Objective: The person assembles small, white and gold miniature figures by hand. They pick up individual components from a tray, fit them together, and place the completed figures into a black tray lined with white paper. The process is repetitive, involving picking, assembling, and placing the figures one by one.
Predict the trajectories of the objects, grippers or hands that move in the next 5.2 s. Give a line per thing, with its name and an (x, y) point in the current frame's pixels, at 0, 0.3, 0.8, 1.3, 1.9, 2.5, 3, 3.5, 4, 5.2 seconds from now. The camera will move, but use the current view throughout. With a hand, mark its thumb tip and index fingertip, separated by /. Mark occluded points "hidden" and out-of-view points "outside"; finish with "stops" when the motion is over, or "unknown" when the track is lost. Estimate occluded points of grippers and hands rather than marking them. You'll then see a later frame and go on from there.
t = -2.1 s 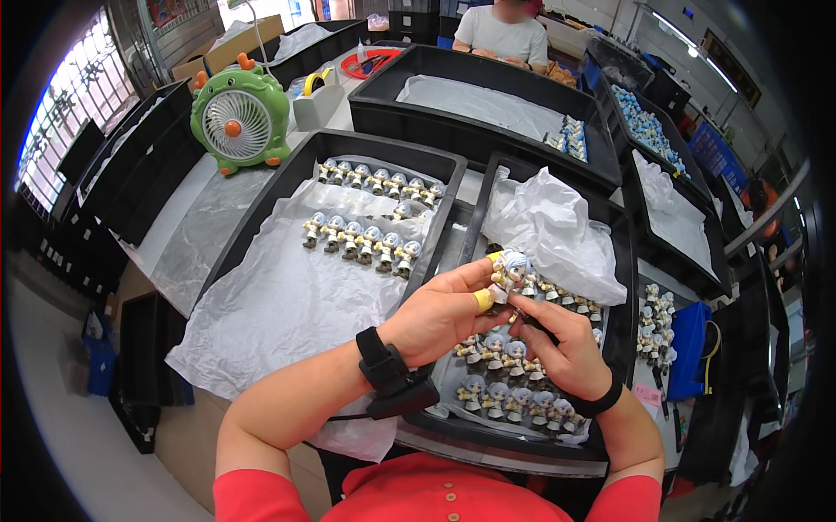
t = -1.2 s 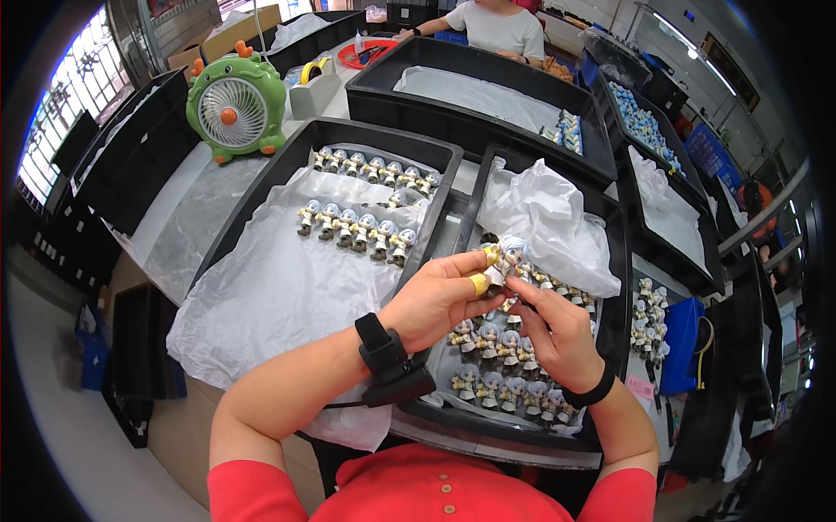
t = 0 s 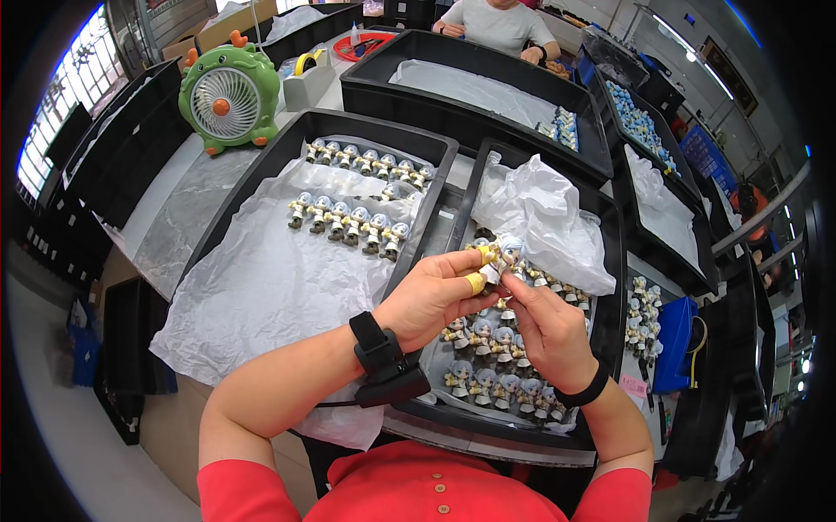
white and gold miniature figure: (501, 262) (502, 263) (501, 262) (502, 263) (501, 262) (501, 261) (499, 259) (504, 256) (491, 268) (522, 284)
slim metal craft knife: hidden hidden hidden hidden hidden hidden (526, 326) (672, 316) (650, 329) hidden
right hand: (519, 306)/(509, 276) (520, 306)/(510, 276) (520, 306)/(508, 275) (516, 310)/(508, 276) (515, 312)/(508, 276) (514, 310)/(508, 275) (515, 317)/(505, 289) (692, 291)/(692, 274) (665, 297)/(667, 276) (526, 318)/(530, 270)

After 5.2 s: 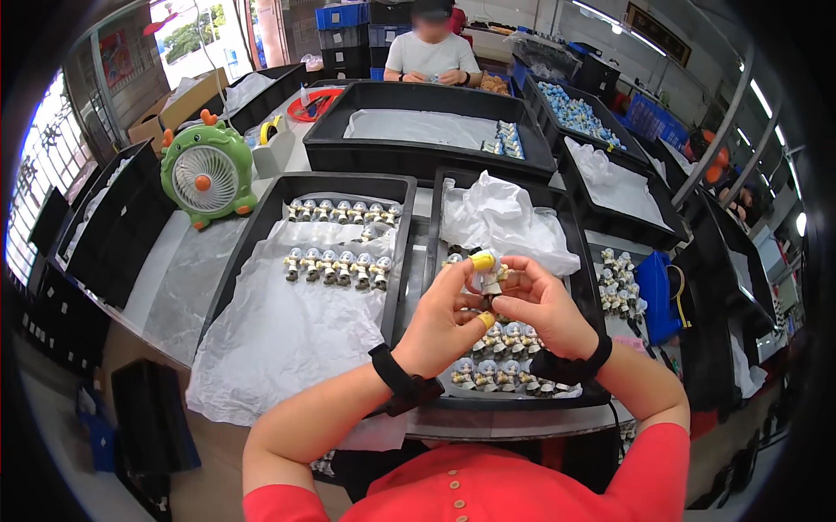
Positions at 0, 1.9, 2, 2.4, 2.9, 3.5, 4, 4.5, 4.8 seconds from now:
white and gold miniature figure: (490, 277) (727, 343) hidden hidden hidden hidden hidden hidden hidden
white and gold miniature figure: (462, 375) (462, 375) (462, 375) (462, 375) (462, 375) (449, 336) (486, 289) stops
left hand: (487, 317)/(483, 258) (448, 280)/(454, 269) (435, 282)/(439, 268) (461, 282)/(465, 263) (440, 243)/(454, 215) (449, 267)/(454, 255) (479, 298)/(477, 276) (476, 289)/(473, 263) (469, 284)/(473, 265)
right hand: (499, 302)/(494, 265) (728, 357)/(730, 358) (719, 346)/(722, 347) (748, 327)/(750, 327) (510, 330)/(505, 321) (494, 353)/(464, 333) (499, 309)/(487, 262) (489, 329)/(486, 256) (489, 321)/(486, 260)

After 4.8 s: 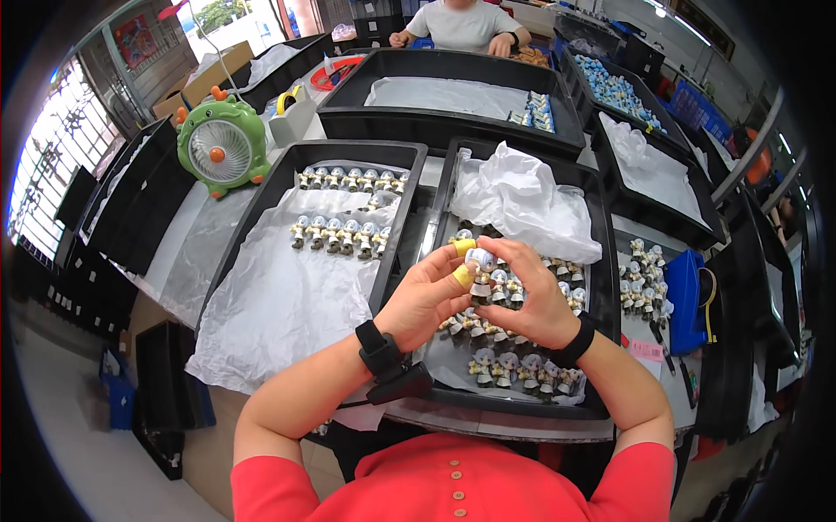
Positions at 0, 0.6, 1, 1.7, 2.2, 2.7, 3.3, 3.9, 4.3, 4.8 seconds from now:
white and gold miniature figure: (479, 273) (479, 271) (479, 271) (482, 273) (480, 291) (482, 287) (471, 275) (473, 276) (476, 275) (481, 279)
left hand: (466, 267)/(476, 245) (463, 264)/(474, 246) (463, 262)/(473, 247) (475, 270)/(480, 251) (468, 263)/(496, 265) (468, 268)/(502, 265) (456, 255)/(489, 252) (471, 271)/(481, 244) (483, 302)/(474, 243) (491, 302)/(477, 240)
right hand: (486, 310)/(485, 241) (485, 311)/(492, 236) (484, 310)/(490, 240) (489, 304)/(497, 240) (473, 323)/(492, 253) (466, 338)/(510, 226) (477, 318)/(499, 246) (477, 316)/(488, 249) (483, 306)/(486, 245) (484, 305)/(490, 249)

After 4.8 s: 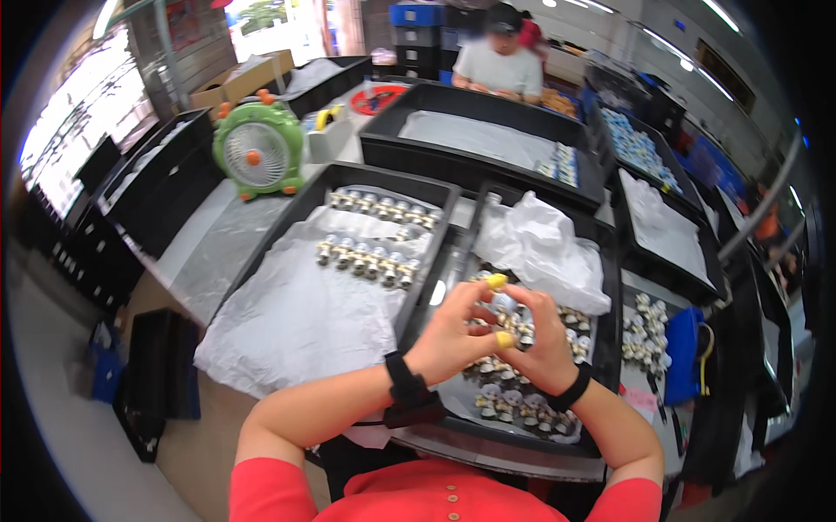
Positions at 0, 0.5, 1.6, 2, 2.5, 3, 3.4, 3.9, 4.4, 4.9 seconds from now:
white and gold miniature figure: (504, 317) (446, 278) (320, 238) (319, 237) (318, 238) (316, 238) (302, 246) stops
left hand: (507, 340)/(501, 281) (448, 266)/(453, 260) (316, 241)/(318, 229) (317, 241)/(320, 226) (310, 243)/(315, 225) (309, 244)/(313, 223) (348, 253)/(352, 227) (392, 284)/(396, 246) (383, 286)/(390, 247) (359, 274)/(361, 236)
right hand: (499, 342)/(513, 291) (487, 358)/(506, 290) (498, 345)/(503, 296) (498, 345)/(498, 305) (498, 346)/(495, 317) (499, 346)/(494, 323) (504, 341)/(498, 320) stops

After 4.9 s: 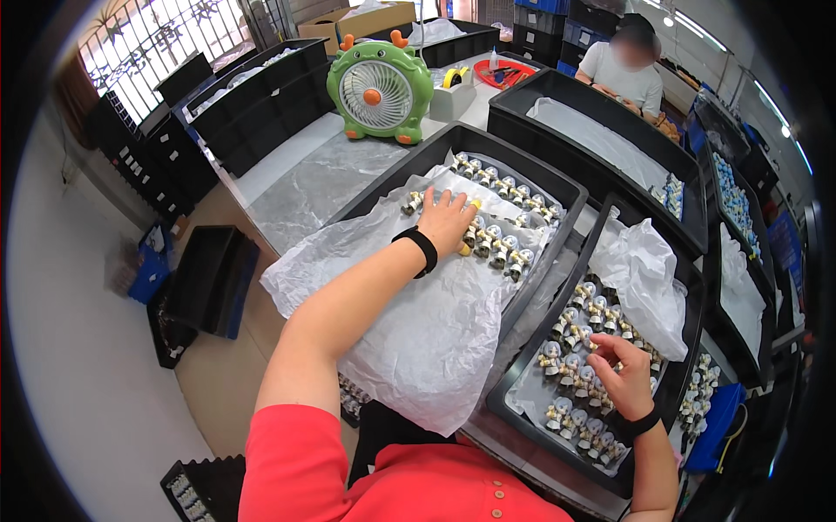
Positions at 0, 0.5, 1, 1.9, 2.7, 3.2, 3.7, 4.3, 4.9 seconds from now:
white tissue paper liner sheet: (415, 320) (415, 320) (415, 320) (415, 320) (415, 320) (397, 289) (409, 274) (392, 301) (385, 297)
left hand: (459, 246)/(471, 208) (443, 240)/(450, 198) (442, 238)/(447, 196) (438, 236)/(434, 209) (456, 298)/(462, 257) (430, 355)/(444, 343) (421, 336)/(446, 313) (285, 285)/(274, 250) (290, 243)/(305, 222)
right hand: (595, 359)/(596, 339) (593, 360)/(595, 340) (592, 358)/(594, 339) (592, 360)/(595, 341) (592, 362)/(594, 343) (590, 364)/(593, 345) (590, 365)/(592, 347) (561, 390)/(560, 372) (463, 415)/(451, 393)

